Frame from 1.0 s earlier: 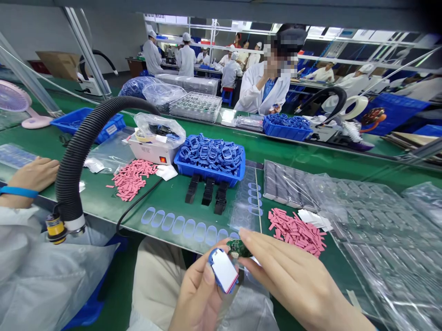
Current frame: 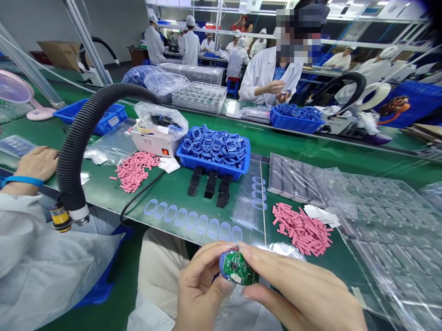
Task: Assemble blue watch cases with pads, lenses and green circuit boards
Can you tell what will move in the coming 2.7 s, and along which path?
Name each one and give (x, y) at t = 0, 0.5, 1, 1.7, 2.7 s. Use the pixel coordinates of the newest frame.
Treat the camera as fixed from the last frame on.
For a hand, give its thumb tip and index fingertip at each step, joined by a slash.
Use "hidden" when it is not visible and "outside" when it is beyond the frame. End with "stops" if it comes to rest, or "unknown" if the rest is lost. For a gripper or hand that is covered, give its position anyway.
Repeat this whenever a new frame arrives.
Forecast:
blue watch case with white pad: (227, 265) (228, 272) (226, 270) (232, 273) (243, 280)
green circuit board: (241, 268) (242, 275) (240, 274) (234, 282) (242, 291)
left hand: (235, 280)/(230, 249) (234, 285)/(233, 258) (235, 283)/(233, 257) (233, 287)/(231, 265) (233, 286)/(238, 268)
right hand: (253, 289)/(242, 256) (257, 287)/(244, 270) (256, 286)/(242, 264) outside/(236, 281) (246, 286)/(241, 279)

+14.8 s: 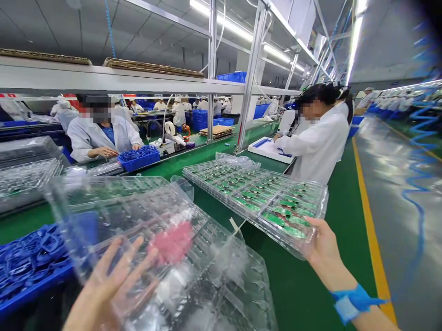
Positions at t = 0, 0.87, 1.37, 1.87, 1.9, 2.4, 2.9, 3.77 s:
empty clear plastic tray: (166, 257) (240, 241) hidden hidden hidden hidden hidden hidden
clear tray of green circuit boards: (257, 195) (248, 203) (244, 207) (240, 209) (240, 210) (241, 208) (241, 208) (234, 201)
left hand: (136, 254)/(127, 232) (201, 203)/(201, 202) (203, 207)/(198, 206) (219, 217)/(202, 212) (219, 218)/(202, 213) (227, 219)/(208, 210) (223, 222)/(207, 213) unknown

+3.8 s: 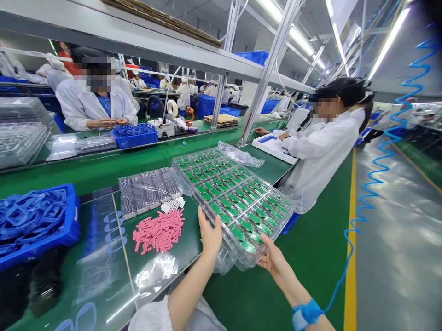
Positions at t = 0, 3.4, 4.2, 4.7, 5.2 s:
clear tray of green circuit boards: (231, 195) (179, 211) stops
right hand: (257, 234)/(254, 241) outside outside outside outside

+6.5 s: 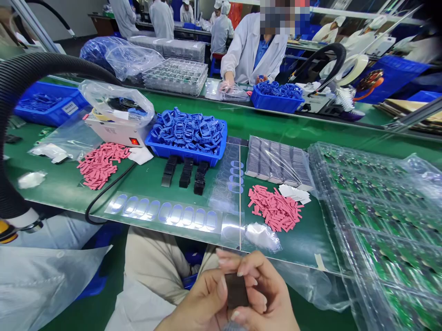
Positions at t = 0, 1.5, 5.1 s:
small dark rectangular screen: (236, 291) (246, 292) hidden
left hand: (227, 285)/(256, 289) (249, 313)/(257, 275) (185, 131)/(182, 120)
right hand: (247, 316)/(242, 277) (256, 276)/(253, 286) unknown

